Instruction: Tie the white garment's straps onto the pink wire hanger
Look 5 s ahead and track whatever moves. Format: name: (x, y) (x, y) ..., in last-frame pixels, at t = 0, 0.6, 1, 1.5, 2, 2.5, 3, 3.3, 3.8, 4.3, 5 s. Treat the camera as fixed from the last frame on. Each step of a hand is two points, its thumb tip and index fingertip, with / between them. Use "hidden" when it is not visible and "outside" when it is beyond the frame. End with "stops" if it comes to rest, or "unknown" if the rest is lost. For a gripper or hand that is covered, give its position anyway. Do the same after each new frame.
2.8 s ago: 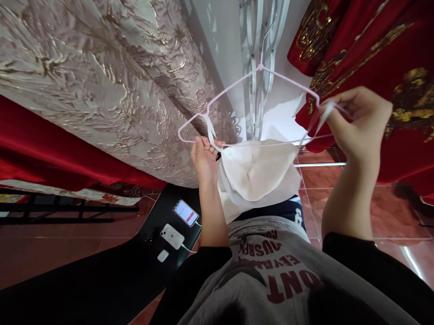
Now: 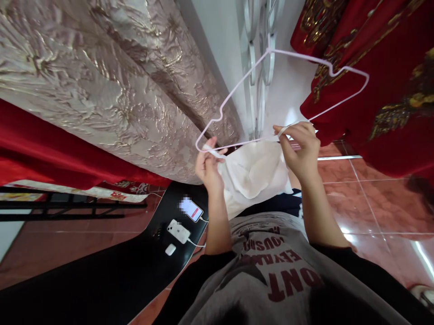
pink wire hanger: (275, 99) (276, 100) (273, 101) (268, 102) (268, 101) (265, 101) (253, 103) (256, 103) (257, 103) (270, 100) (273, 100)
white strappy garment: (254, 173) (251, 177) (257, 176) (255, 172) (255, 173) (241, 173) (254, 172) (256, 171) (268, 169) (254, 173) (250, 172)
left hand: (213, 150)/(212, 142) (221, 122)/(218, 133) (202, 138)/(212, 148) (191, 130)/(203, 140) (216, 146)/(220, 155) (186, 136)/(180, 126) (208, 134)/(217, 146) (208, 132)/(216, 145) (207, 132)/(214, 145) (202, 147)/(198, 141) (217, 125)/(213, 133)
right hand: (281, 134)/(270, 134) (275, 137)/(272, 130) (313, 133)/(328, 113) (334, 97)/(348, 78) (264, 140)/(260, 137) (265, 146)/(258, 138) (298, 128)/(301, 115) (308, 107)/(299, 100) (340, 104)/(323, 86) (288, 129)/(278, 134) (290, 129)/(284, 126)

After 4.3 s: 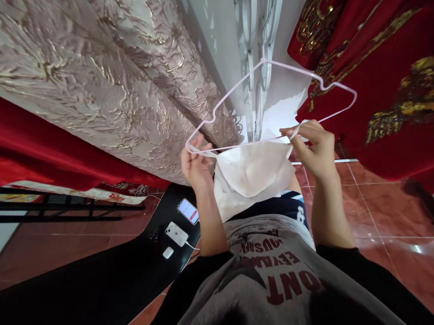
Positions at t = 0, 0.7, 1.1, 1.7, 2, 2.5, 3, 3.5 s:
pink wire hanger: (268, 106) (270, 106) (276, 103) (264, 106) (257, 104) (266, 107) (260, 104) (254, 105)
white strappy garment: (252, 175) (248, 175) (257, 170) (249, 170) (247, 170) (252, 177) (245, 170) (247, 168)
left hand: (202, 149)/(199, 143) (217, 128)/(212, 137) (191, 132)/(200, 132) (189, 129)/(191, 129) (201, 134)/(204, 136) (190, 149)/(202, 153) (184, 139)/(190, 136) (192, 140)/(202, 147)
right hand: (285, 133)/(276, 138) (287, 133)/(281, 131) (347, 122)/(357, 99) (318, 108)/(323, 99) (256, 142)/(252, 134) (270, 144)/(261, 141) (279, 141)/(281, 123) (290, 124)/(296, 116)

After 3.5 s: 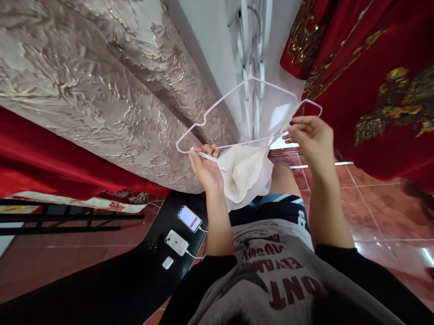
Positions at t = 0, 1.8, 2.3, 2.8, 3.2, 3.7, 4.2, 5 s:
pink wire hanger: (250, 114) (251, 116) (268, 115) (280, 114) (264, 117) (261, 117) (265, 117) (256, 117)
white strappy garment: (245, 173) (266, 177) (316, 191) (268, 185) (251, 185) (238, 186) (251, 185) (259, 181)
left hand: (192, 148)/(201, 154) (184, 149)/(193, 153) (192, 149)/(198, 156) (207, 152)/(211, 157) (204, 153)/(211, 155) (185, 155)/(177, 148) (200, 132)/(201, 141) (185, 144)/(193, 147)

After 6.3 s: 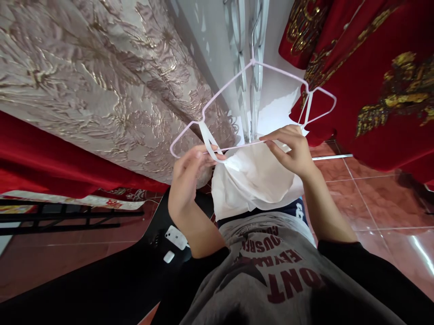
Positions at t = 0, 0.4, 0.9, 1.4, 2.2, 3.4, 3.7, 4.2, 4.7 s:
pink wire hanger: (254, 108) (258, 106) (245, 110) (249, 108) (259, 104) (260, 102) (260, 103) (263, 104) (264, 99)
white strappy garment: (256, 179) (256, 176) (253, 174) (254, 170) (253, 173) (251, 173) (254, 174) (257, 171) (252, 171)
left hand: (201, 151)/(216, 151) (133, 136)/(167, 116) (204, 143)/(211, 148) (207, 140)/(212, 149) (217, 153)/(204, 143) (202, 128)/(188, 128) (199, 136)/(206, 141) (198, 135)/(207, 142) (212, 141)/(219, 146)
right hand: (267, 143)/(260, 144) (269, 142)/(261, 143) (284, 137)/(279, 123) (314, 96)/(309, 82) (277, 136)/(268, 138) (272, 145)/(268, 140) (301, 131)/(300, 129) unknown

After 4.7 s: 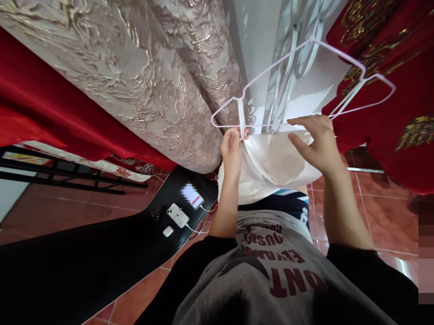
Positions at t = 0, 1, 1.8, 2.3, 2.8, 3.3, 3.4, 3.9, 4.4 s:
pink wire hanger: (305, 88) (287, 92) (294, 92) (303, 94) (297, 93) (302, 91) (300, 93) (303, 93) (306, 92)
white strappy garment: (271, 166) (270, 167) (272, 170) (297, 169) (262, 166) (271, 166) (272, 168) (272, 166) (287, 165)
left hand: (236, 126)/(241, 133) (223, 121)/(239, 129) (238, 123)/(239, 127) (243, 125)/(244, 131) (207, 136)/(211, 134) (238, 118)/(227, 98) (237, 109)/(229, 102) (222, 122)/(224, 125) (214, 118)/(225, 129)
right hand: (287, 136)/(285, 125) (330, 135)/(341, 126) (332, 126)/(341, 111) (332, 119)/(327, 105) (295, 139)/(286, 137) (308, 140)/(287, 138) (310, 141)/(287, 135) (303, 143)/(294, 137) (339, 124)/(347, 90)

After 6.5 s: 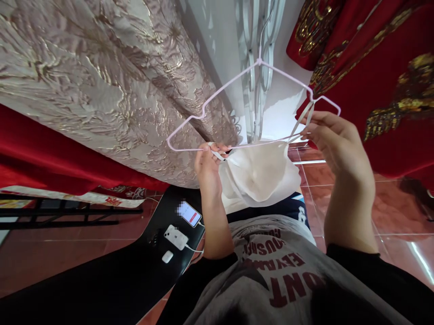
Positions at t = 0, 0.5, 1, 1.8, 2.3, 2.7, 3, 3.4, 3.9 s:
pink wire hanger: (256, 108) (263, 108) (265, 107) (265, 107) (270, 105) (270, 107) (268, 107) (263, 107) (267, 106)
white strappy garment: (259, 175) (260, 177) (272, 170) (258, 175) (252, 175) (257, 179) (258, 176) (270, 170) (264, 171)
left hand: (207, 140)/(215, 153) (206, 137)/(215, 155) (213, 143)/(220, 154) (211, 155)/(204, 150) (194, 136)/(195, 125) (203, 122)/(206, 132) (210, 138)/(210, 143) (204, 138)/(207, 144) (213, 138)/(216, 144)
right hand: (305, 128)/(302, 117) (327, 110)/(330, 97) (353, 104)/(394, 68) (278, 141)/(271, 144) (276, 145)/(273, 139) (274, 148)/(271, 139) (272, 151)/(266, 138) (351, 108)/(356, 99) (316, 117)/(313, 116)

